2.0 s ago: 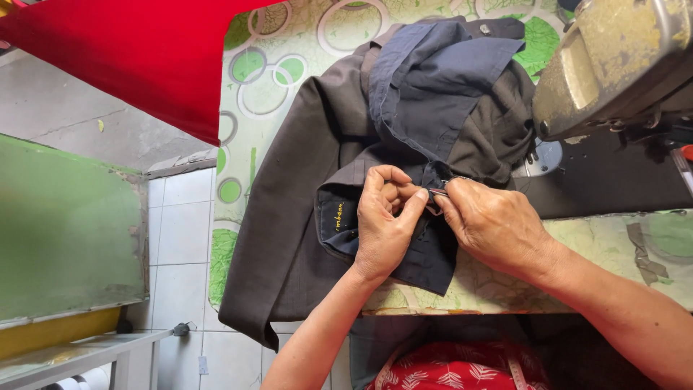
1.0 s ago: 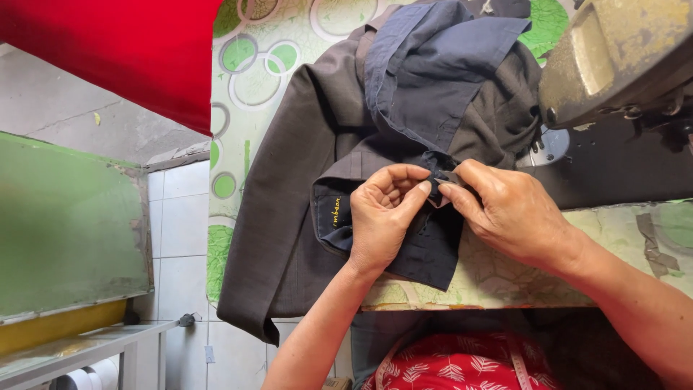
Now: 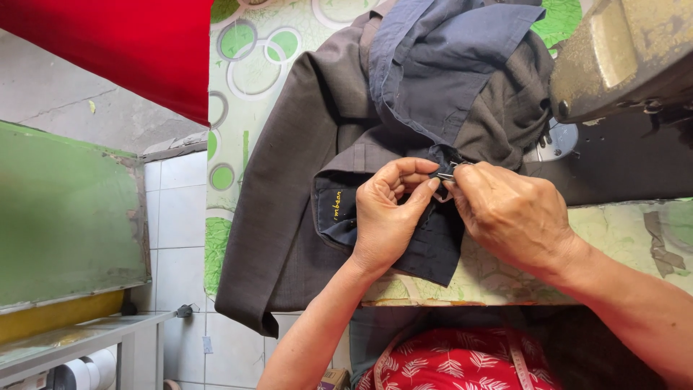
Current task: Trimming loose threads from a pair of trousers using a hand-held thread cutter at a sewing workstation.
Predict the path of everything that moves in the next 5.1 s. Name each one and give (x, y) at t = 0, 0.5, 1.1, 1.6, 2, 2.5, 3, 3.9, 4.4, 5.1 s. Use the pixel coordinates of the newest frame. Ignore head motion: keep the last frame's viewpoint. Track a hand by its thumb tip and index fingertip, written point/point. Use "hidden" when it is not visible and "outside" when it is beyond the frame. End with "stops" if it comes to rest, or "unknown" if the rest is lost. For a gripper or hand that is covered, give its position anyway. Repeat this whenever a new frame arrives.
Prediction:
dark grey trousers with navy lining: (377, 142) (378, 142) (379, 142) (379, 141) (379, 141) (378, 142) (377, 139) (385, 138) (391, 153) (393, 155)
red-handled thread snips: (447, 177) (446, 179) (455, 177) (455, 177) (448, 176) (450, 176) (470, 184) (518, 160) (505, 171) (499, 185)
left hand: (437, 181)/(433, 168) (435, 185)/(433, 168) (438, 182)/(431, 168) (438, 182)/(433, 169) (434, 182)/(431, 165) (437, 184)/(434, 165) (443, 182)/(443, 160) (454, 191)/(459, 199) (389, 233)/(397, 226) (410, 201)/(400, 193)
right hand: (454, 178)/(474, 195) (448, 184)/(468, 195) (455, 185)/(484, 193) (456, 188)/(481, 195) (450, 181)/(459, 183) (452, 181)/(460, 185) (449, 186)/(458, 155) (485, 173)/(486, 156) (470, 185)/(475, 181) (461, 195)/(460, 186)

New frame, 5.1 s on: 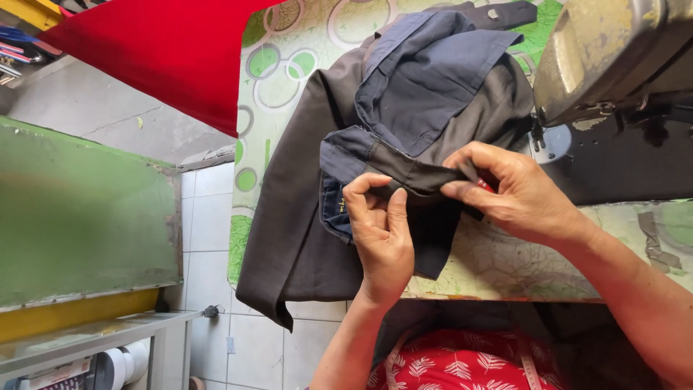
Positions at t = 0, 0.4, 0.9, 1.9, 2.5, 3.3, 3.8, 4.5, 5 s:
dark grey trousers with navy lining: (384, 154) (373, 152) (371, 155) (363, 154) (377, 146) (382, 144) (382, 145) (384, 143) (371, 147)
red-handled thread snips: (480, 181) (466, 168) (451, 157) (466, 138) (444, 166) (439, 167) (441, 169) (473, 144) (489, 136)
left hand: (398, 193)/(388, 185) (394, 178)/(367, 173) (407, 182)/(415, 179) (436, 176)/(429, 167) (428, 174)/(428, 167) (430, 177)/(427, 167) (433, 179)/(429, 170) (444, 182)/(437, 180) (432, 172)/(443, 182)
right hand: (446, 189)/(446, 182) (433, 173)/(446, 173) (427, 170)/(434, 169) (442, 149)/(441, 154) (448, 179)/(452, 167) (454, 167)/(459, 176) (449, 177)/(448, 171) (447, 157)/(459, 147) (455, 154)/(470, 138)

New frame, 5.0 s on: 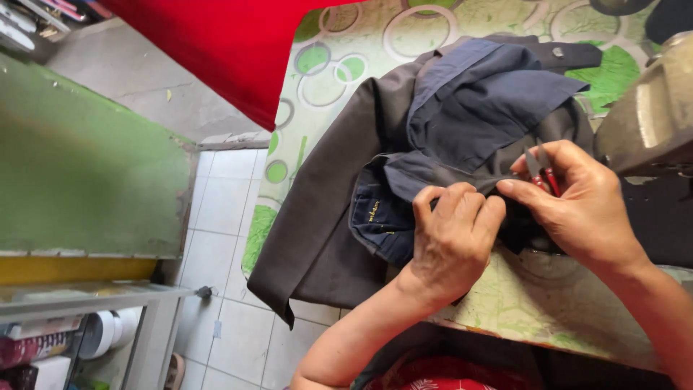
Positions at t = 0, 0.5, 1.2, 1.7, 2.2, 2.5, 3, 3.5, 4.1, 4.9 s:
dark grey trousers with navy lining: (420, 163) (410, 158) (417, 156) (424, 161) (427, 162) (419, 158) (419, 158) (418, 160) (421, 162) (434, 161)
red-handled thread snips: (542, 173) (508, 214) (544, 191) (524, 190) (483, 205) (484, 205) (482, 206) (521, 196) (520, 196) (533, 180)
left hand: (486, 200)/(494, 211) (464, 192)/(457, 191) (474, 197)/(464, 200) (480, 212)/(473, 207) (471, 210)/(471, 205) (472, 211)/(471, 200) (471, 214)/(471, 204) (478, 209)/(475, 208) (487, 214)/(478, 217) (482, 209)/(476, 207)
right hand: (503, 184)/(521, 171) (477, 226)/(488, 219) (508, 204)/(510, 187) (491, 200)/(501, 192) (489, 217)/(495, 212) (492, 218)/(497, 211) (488, 214)/(496, 216) (490, 209)/(501, 197) (491, 207)/(499, 194) (512, 194)/(522, 181)

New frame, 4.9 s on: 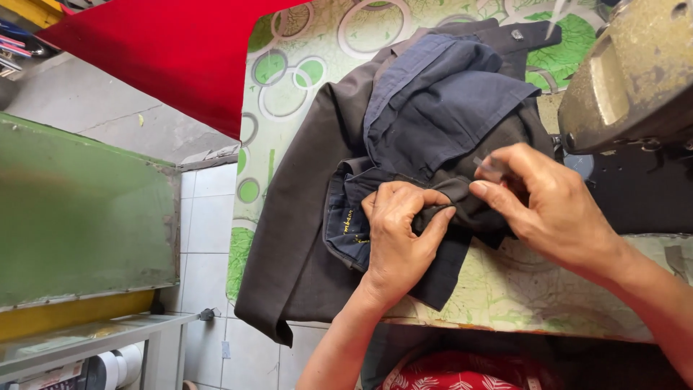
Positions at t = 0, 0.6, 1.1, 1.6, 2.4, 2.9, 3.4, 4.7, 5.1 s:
red-handled thread snips: (498, 171) (459, 203) (452, 202) (456, 197) (488, 190) (493, 174) (502, 174) (452, 203) (495, 190)
right hand: (479, 189)/(488, 173) (468, 211)/(471, 202) (464, 210)/(467, 206) (456, 203)/(453, 199) (462, 201)/(471, 173) (462, 200)/(473, 181) (466, 186)/(479, 178) (454, 215)/(464, 211) (465, 202)/(473, 179)

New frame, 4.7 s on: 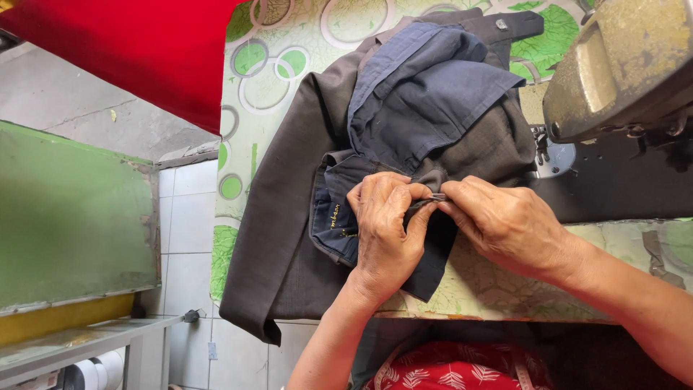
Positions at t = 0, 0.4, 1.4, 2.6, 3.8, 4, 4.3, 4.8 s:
dark grey trousers with navy lining: (377, 160) (378, 160) (380, 178) (323, 223) (336, 225) (337, 223) (338, 223) (336, 218)
red-handled thread snips: (441, 196) (482, 181) (498, 166) (437, 90) (399, 269) (410, 276) (414, 283) (421, 271)
left hand: (434, 200)/(425, 198) (448, 204)/(442, 205) (351, 230)/(363, 201) (228, 217)/(221, 217) (314, 226)/(305, 239) (315, 222)/(307, 238) (316, 229)/(308, 243) (332, 245)/(324, 245)
right hand: (442, 208)/(453, 203) (453, 194)/(461, 171) (489, 183)/(483, 154) (404, 103)/(416, 106) (399, 274)/(390, 261) (408, 284)/(394, 265) (410, 291)/(399, 271) (410, 279)/(401, 255)

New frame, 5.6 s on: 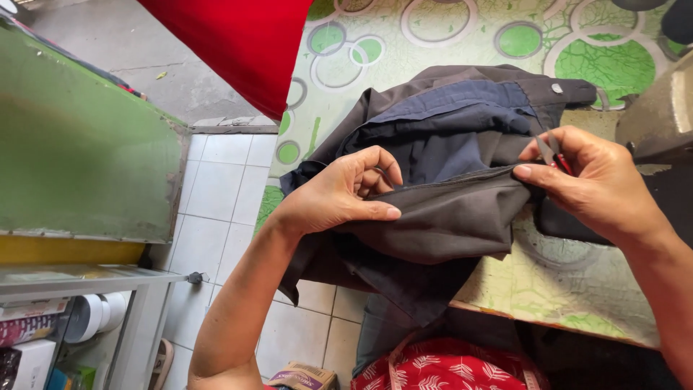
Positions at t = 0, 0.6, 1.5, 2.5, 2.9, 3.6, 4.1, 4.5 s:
dark grey trousers with navy lining: (428, 186) (417, 189) (407, 165) (417, 174) (417, 172) (420, 173) (420, 171) (414, 169)
red-handled thread snips: (554, 157) (555, 155) (516, 207) (549, 206) (554, 206) (561, 203) (553, 195) (545, 212)
left hand: (398, 216)/(396, 187) (352, 220)/(345, 224) (468, 159)/(459, 174) (495, 206)/(510, 196) (504, 200)/(513, 184) (520, 195)/(523, 183) (502, 191)/(505, 171) (510, 200)/(538, 174)
right hand: (517, 168)/(529, 166) (519, 166)/(530, 154) (476, 222)/(510, 196) (519, 204)/(535, 174) (512, 208)/(541, 174) (518, 209)/(533, 190) (524, 203)/(526, 192) (515, 220)/(526, 220)

